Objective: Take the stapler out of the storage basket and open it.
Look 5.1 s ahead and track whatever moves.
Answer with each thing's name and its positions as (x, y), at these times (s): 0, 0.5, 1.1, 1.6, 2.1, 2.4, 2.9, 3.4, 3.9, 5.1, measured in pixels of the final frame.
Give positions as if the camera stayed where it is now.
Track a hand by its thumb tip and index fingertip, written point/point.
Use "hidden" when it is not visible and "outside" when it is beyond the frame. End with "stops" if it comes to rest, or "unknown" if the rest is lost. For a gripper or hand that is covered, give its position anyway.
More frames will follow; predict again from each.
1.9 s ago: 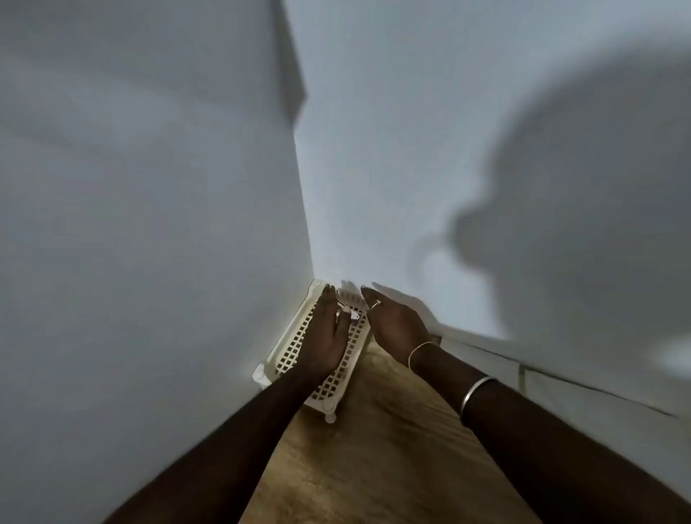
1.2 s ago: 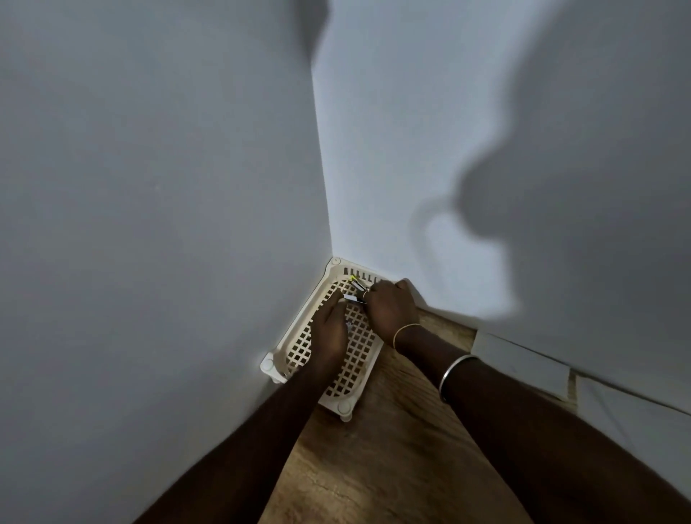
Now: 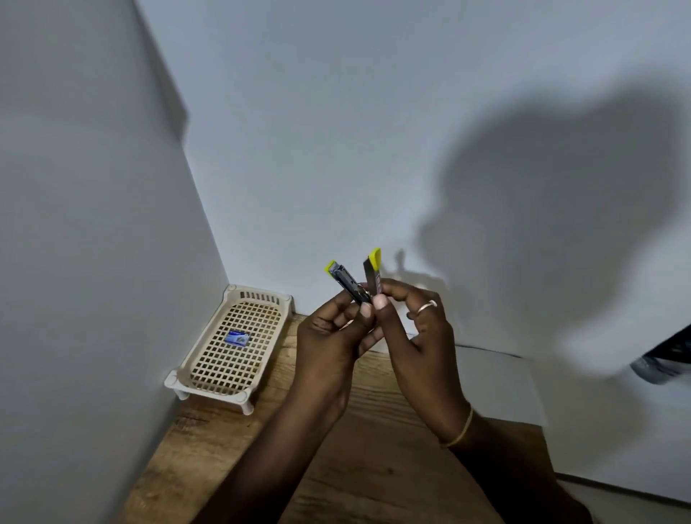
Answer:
metal stapler with yellow tips: (362, 284) (442, 326) (409, 324) (358, 328) (399, 362) (411, 366) (415, 367) (418, 369) (406, 359) (380, 431)
left hand: (371, 307)/(372, 286) (426, 330)/(429, 317) (404, 329)/(399, 317) (388, 350)/(386, 319) (388, 340)/(394, 330) (394, 346)/(403, 334) (398, 345)/(409, 338) (401, 353)/(408, 343) (387, 338)/(393, 328) (354, 434)/(351, 420)
right hand: (382, 298)/(379, 283) (461, 333)/(448, 319) (450, 303)/(451, 281) (376, 322)/(362, 325) (390, 326)/(371, 331) (409, 319)/(391, 333) (407, 323)/(394, 333) (417, 331)/(383, 336) (425, 335)/(409, 328) (408, 444)/(401, 429)

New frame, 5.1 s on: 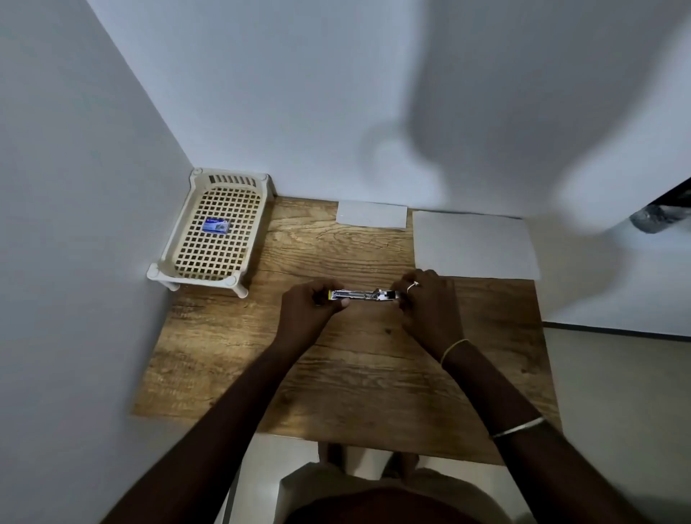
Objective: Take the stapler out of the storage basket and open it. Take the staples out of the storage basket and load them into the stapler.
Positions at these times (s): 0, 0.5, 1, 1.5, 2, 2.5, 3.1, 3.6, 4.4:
metal stapler with yellow tips: (375, 295) (370, 306) (366, 305) stops
small blue staple box: (215, 225) (215, 225) (215, 225) (215, 225) (215, 225) (218, 222) (283, 224) (319, 231) (340, 240)
left hand: (349, 302)/(344, 290) (340, 315)/(338, 298) (339, 314)/(338, 296) (289, 270)/(285, 252) (197, 234)/(193, 218) (206, 234)/(199, 214) (278, 238)/(269, 222) (313, 238)/(303, 231) (337, 249)/(321, 239)
right hand: (403, 306)/(396, 294) (391, 323)/(388, 307) (391, 324)/(387, 307) (346, 270)/(349, 259) (235, 232)/(239, 215) (234, 232)/(238, 216) (296, 237)/(307, 203) (341, 248)/(351, 219) (369, 247)/(369, 245)

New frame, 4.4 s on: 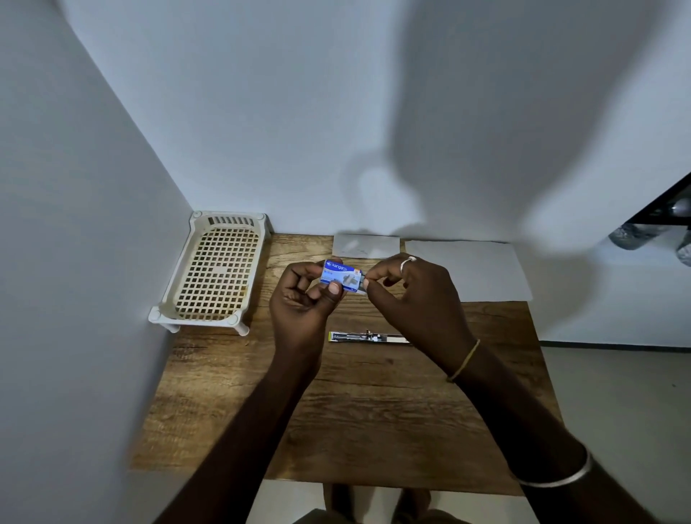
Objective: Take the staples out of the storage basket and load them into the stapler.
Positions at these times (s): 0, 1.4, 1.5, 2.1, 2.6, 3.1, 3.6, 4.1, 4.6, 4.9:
small blue staple box: (341, 276) (348, 283) (347, 283) (336, 281) (325, 283) (320, 282) (310, 294) (279, 361) (282, 370) (278, 369)
strip of staples: hidden hidden hidden (365, 289) (371, 288) (376, 275) (354, 283) (297, 340) (307, 350) (340, 333)
left hand: (339, 284)/(323, 276) (346, 290)/(331, 283) (345, 290)/(331, 282) (337, 289)/(325, 285) (331, 288)/(318, 287) (330, 292)/(317, 287) (330, 306)/(304, 282) (305, 367)/(281, 352) (311, 374)/(281, 360) (319, 359)/(291, 344)
right hand: (369, 281)/(368, 279) (369, 292)/(374, 290) (370, 292)/(374, 289) (371, 299)/(372, 290) (373, 295)/(373, 293) (380, 282)/(374, 282) (357, 291)/(354, 287) (303, 344)/(303, 345) (316, 356)/(315, 349) (346, 336)/(349, 332)

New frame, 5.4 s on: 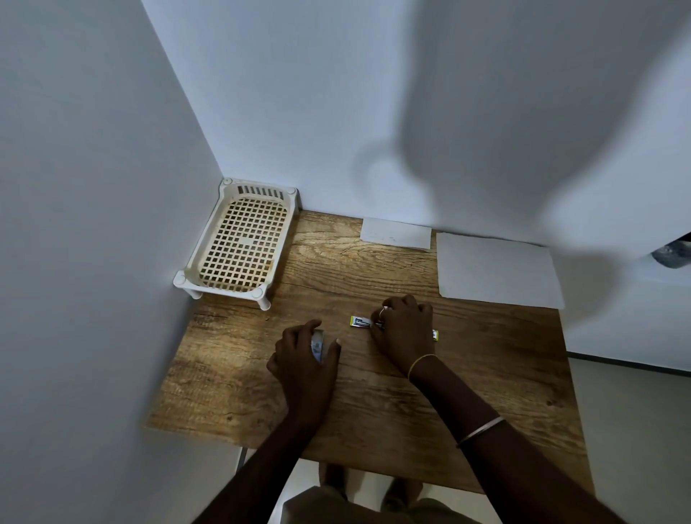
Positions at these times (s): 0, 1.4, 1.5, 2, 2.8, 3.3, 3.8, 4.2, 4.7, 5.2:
left hand: (338, 342)/(316, 324) (343, 343)/(337, 325) (349, 345)/(342, 320) (356, 342)/(349, 313) (355, 343)/(352, 313) (356, 342)/(352, 312) (356, 345)/(354, 313) (356, 338)/(358, 307) (362, 331)/(364, 324) (361, 331)/(365, 328)

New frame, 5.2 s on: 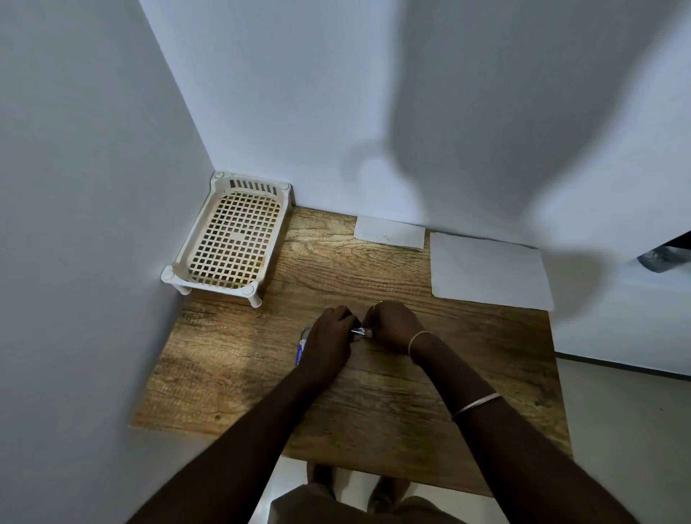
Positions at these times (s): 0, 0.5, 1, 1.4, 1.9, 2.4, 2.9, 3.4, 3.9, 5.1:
left hand: (353, 330)/(357, 327) (356, 334)/(355, 312) stops

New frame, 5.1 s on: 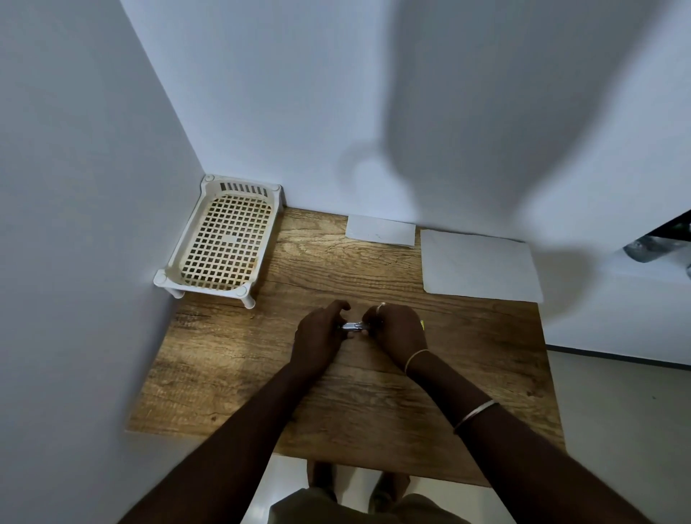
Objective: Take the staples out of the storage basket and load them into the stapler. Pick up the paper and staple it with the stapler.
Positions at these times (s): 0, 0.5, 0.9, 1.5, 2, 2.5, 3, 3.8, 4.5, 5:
metal stapler with yellow tips: (358, 326) (355, 327) (371, 326) (355, 328) (350, 329) (358, 343) (373, 348) (381, 345) stops
left hand: (352, 332)/(348, 305) (351, 329)/(349, 304) (351, 335)/(347, 306) (353, 334)/(348, 303) (357, 343)/(349, 304) (359, 354)/(357, 319) (376, 357)/(379, 323) (387, 368)/(379, 322) (375, 276)/(368, 254) (374, 261)/(363, 233)
right hand: (369, 328)/(366, 322) (361, 327)/(362, 328) (396, 338)/(394, 319) (372, 335)/(367, 317) (362, 331)/(358, 323) (370, 345)/(362, 324) (390, 352)/(381, 340) (391, 357)/(388, 328) (380, 275)/(391, 254) (376, 263)/(388, 238)

